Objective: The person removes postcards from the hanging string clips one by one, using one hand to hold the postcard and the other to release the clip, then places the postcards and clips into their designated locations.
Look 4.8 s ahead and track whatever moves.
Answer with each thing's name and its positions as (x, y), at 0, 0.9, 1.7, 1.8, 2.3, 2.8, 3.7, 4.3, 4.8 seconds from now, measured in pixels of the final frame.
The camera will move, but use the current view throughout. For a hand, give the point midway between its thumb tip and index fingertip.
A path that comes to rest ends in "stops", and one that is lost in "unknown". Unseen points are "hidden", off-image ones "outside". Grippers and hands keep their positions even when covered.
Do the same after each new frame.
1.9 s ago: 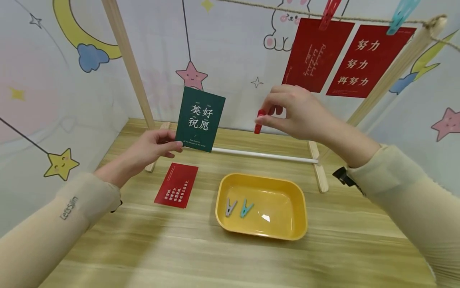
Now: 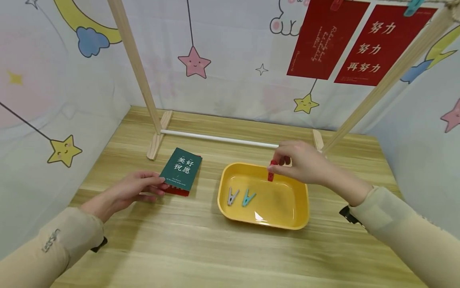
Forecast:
red clothespin: (272, 170) (271, 173) (273, 175) (273, 176) (274, 186) (269, 195) (263, 202) stops
right hand: (267, 170) (266, 172) (268, 175) (268, 175) (269, 184) (267, 190) (261, 194) (256, 191) (260, 186)

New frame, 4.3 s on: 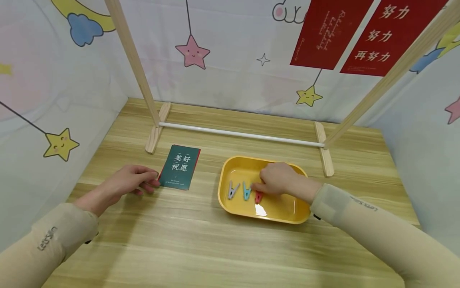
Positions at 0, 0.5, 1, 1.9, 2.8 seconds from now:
left hand: (156, 174) (163, 167) (188, 152) (245, 111) (284, 75)
right hand: (257, 186) (261, 181) (271, 170) (305, 92) outside

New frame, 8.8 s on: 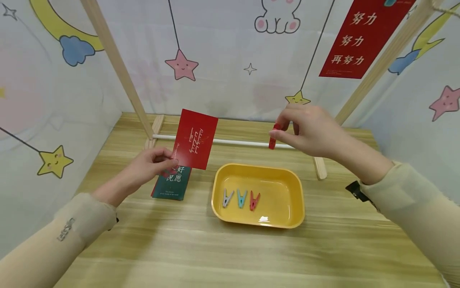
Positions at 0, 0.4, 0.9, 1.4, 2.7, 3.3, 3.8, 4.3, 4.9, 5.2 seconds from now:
red postcard with cursive script: (195, 139) (184, 155) (174, 170) (173, 174) (175, 179) stops
red clothespin: (274, 136) (273, 148) (272, 160) (274, 164) (269, 199) (266, 202) (266, 202) stops
left hand: (174, 162) (165, 176) (157, 186) (155, 188) (149, 189) (150, 186) (160, 180) (179, 166) (224, 139) (245, 121)
right hand: (271, 135) (269, 146) (267, 158) (268, 163) (266, 191) (262, 194) (264, 192) (272, 177) (289, 144) (296, 125)

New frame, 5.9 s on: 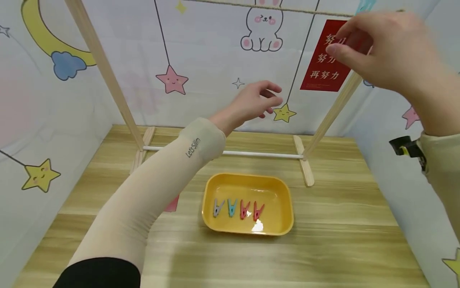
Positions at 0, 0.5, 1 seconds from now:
left hand: (277, 98) (297, 85) (307, 86)
right hand: (331, 49) outside outside

